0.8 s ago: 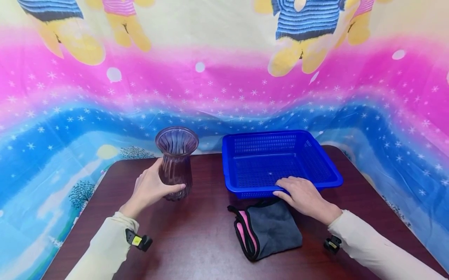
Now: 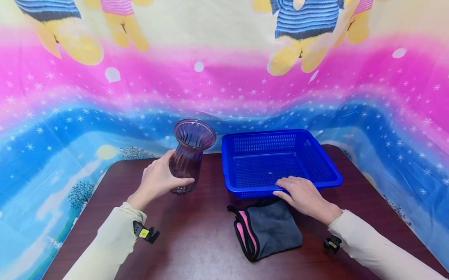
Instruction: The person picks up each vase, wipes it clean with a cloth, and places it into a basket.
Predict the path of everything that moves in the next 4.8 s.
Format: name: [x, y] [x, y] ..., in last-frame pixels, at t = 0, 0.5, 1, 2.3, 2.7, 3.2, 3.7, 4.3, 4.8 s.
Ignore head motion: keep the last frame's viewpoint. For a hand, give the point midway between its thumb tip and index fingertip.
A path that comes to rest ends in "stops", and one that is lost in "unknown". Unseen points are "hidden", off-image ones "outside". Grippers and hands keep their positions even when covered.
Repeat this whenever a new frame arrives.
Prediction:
purple ribbed glass vase: [189, 158] [199, 151] [212, 142] [242, 132] [256, 131] [265, 135] [267, 137] [272, 146] [273, 153]
left hand: [189, 164] [197, 159] [208, 151] [236, 143] [248, 143] [256, 146] [259, 147] [264, 155] [265, 159]

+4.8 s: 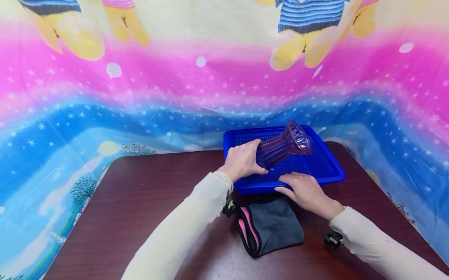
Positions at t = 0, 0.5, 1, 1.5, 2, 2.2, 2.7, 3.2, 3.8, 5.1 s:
purple ribbed glass vase: [276, 150] [275, 154] [274, 156] [274, 160] [274, 163] [274, 165] [276, 169] stops
left hand: [267, 156] [267, 160] [266, 164] [266, 166] [266, 169] [266, 170] [268, 172] [269, 170] [265, 168] [263, 163]

